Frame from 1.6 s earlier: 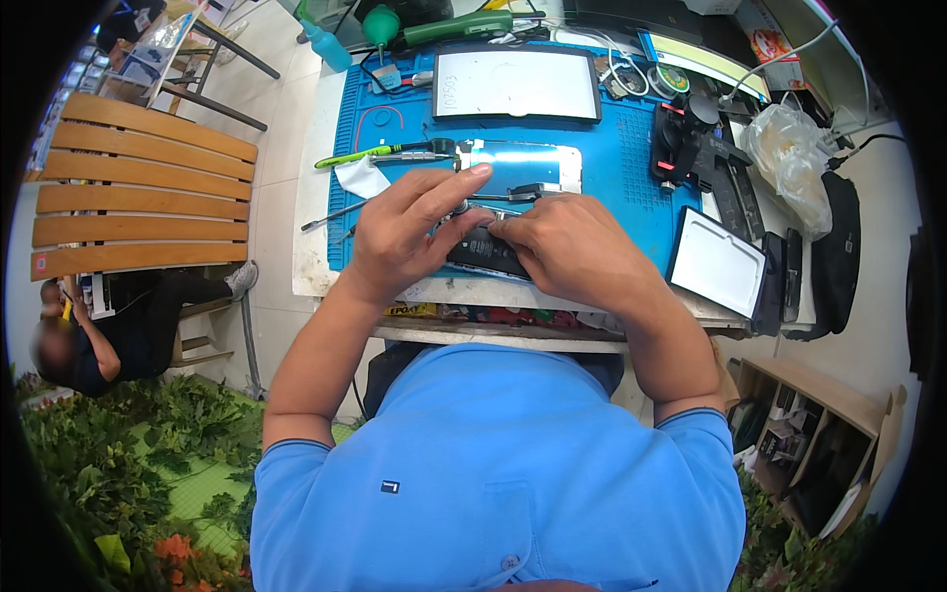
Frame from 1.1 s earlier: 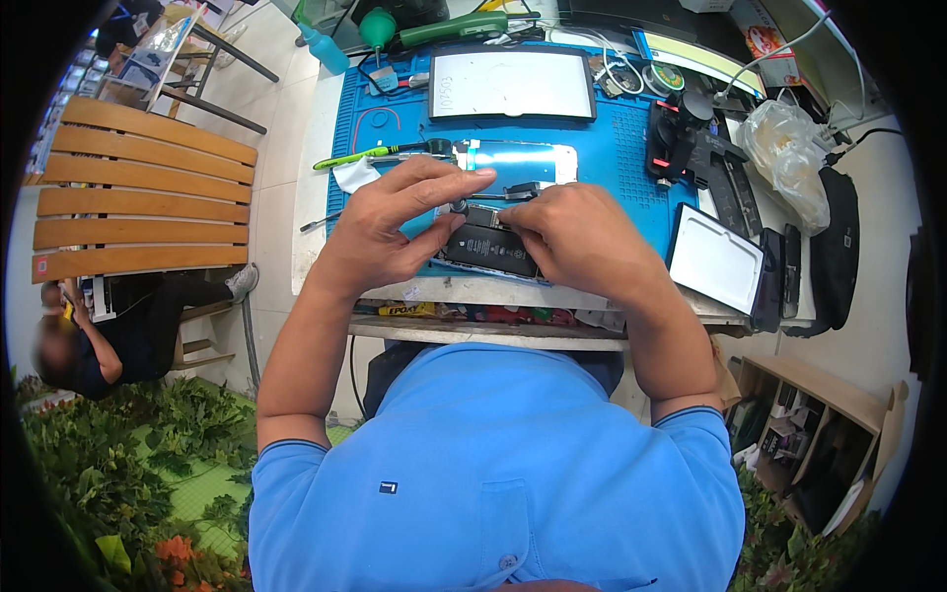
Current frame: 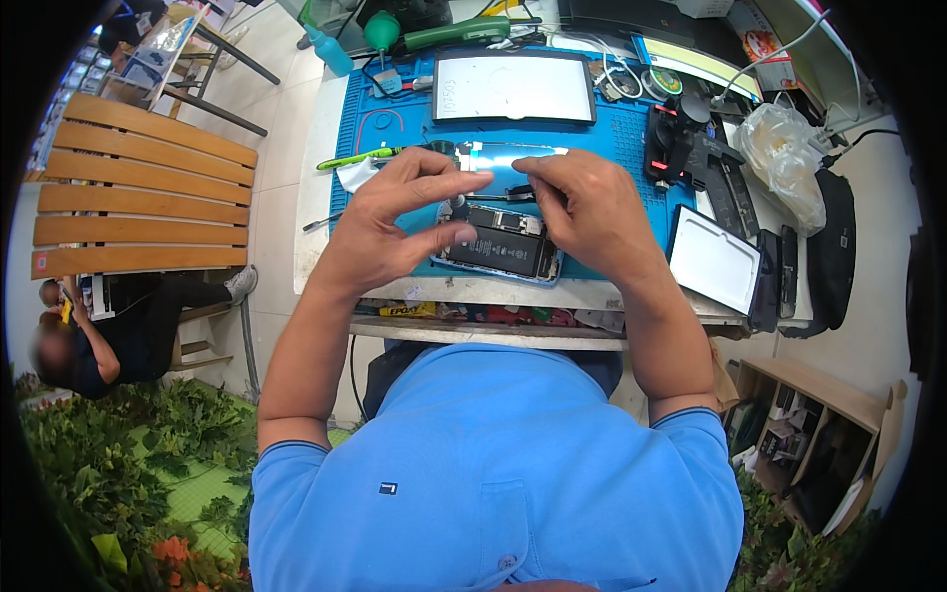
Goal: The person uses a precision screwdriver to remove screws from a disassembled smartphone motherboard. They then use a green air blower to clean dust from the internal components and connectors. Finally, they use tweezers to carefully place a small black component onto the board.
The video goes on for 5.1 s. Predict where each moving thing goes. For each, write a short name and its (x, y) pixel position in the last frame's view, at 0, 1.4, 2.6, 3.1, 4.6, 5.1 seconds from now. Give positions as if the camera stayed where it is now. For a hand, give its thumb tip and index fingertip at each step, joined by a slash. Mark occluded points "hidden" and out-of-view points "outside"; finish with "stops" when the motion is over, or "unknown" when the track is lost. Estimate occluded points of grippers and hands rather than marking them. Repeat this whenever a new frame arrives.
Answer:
phone display assembly with flex cables: (511, 167) (515, 170) (512, 171) (509, 170) (524, 166) (538, 161)
small grey precision screwdriver: (459, 207) (355, 243) (354, 242) (355, 242) hidden hidden
left hand: (461, 219)/(492, 178) (361, 251)/(372, 207) (373, 242)/(377, 202) (372, 247)/(375, 206) (506, 205)/(510, 189) (515, 202)/(513, 191)
right hand: (541, 184)/(524, 168) (575, 203)/(564, 141) (553, 202)/(534, 182) (547, 207)/(524, 193) (542, 204)/(544, 196) (540, 204)/(542, 195)

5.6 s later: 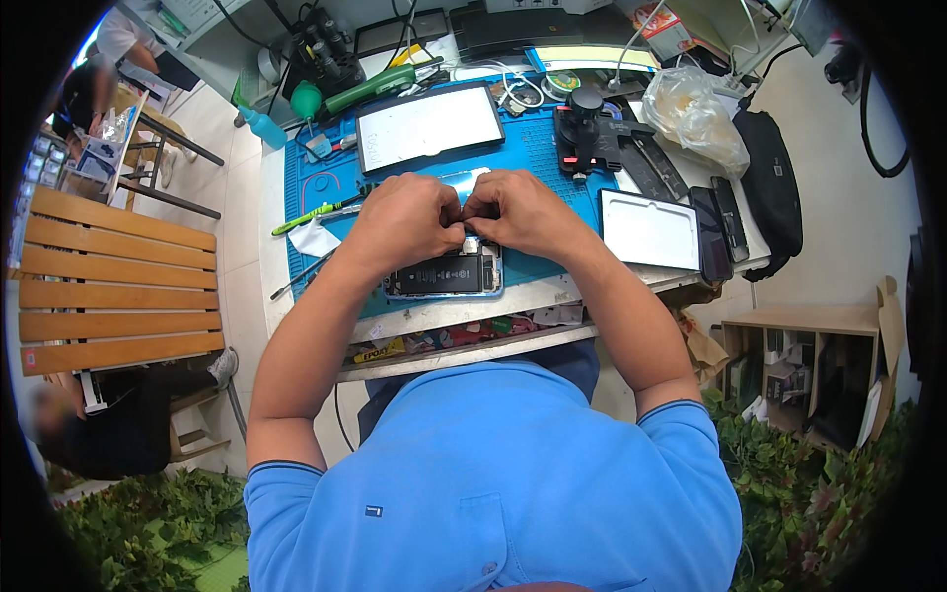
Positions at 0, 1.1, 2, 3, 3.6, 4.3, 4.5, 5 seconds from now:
phone display assembly with flex cables: (460, 186) (462, 183) (441, 202) stops
left hand: (450, 230)/(447, 221) (458, 228)/(451, 220) (314, 345)/(308, 312) (343, 333)/(332, 292) (340, 335)/(329, 296) (337, 344)/(324, 308) stops
right hand: (475, 223)/(473, 217) (473, 223)/(473, 217) (479, 226)/(467, 203) (490, 230)/(472, 224) (496, 219)/(469, 208) (471, 219)/(473, 214) (472, 214)/(467, 202) (489, 211)/(453, 167)

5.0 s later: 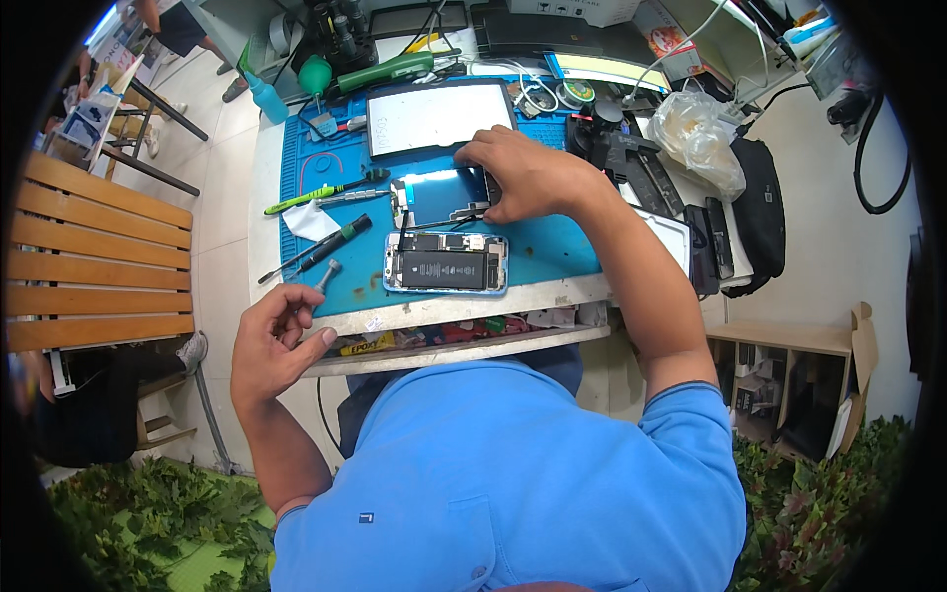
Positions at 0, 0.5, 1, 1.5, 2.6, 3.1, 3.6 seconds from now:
phone display assembly with flex cables: (445, 197) (451, 197) (445, 204) (446, 209) (444, 214) stops
left hand: (330, 339)/(317, 300) (337, 345)/(325, 308) (368, 349)/(361, 313) (443, 308)/(433, 244) (449, 301)/(437, 245) (444, 300)/(433, 247) (441, 297)/(430, 252)
right hand: (493, 209)/(461, 161) (480, 219)/(470, 189) (465, 222)/(466, 205) (469, 224)/(468, 204) (465, 237)/(474, 206) stops

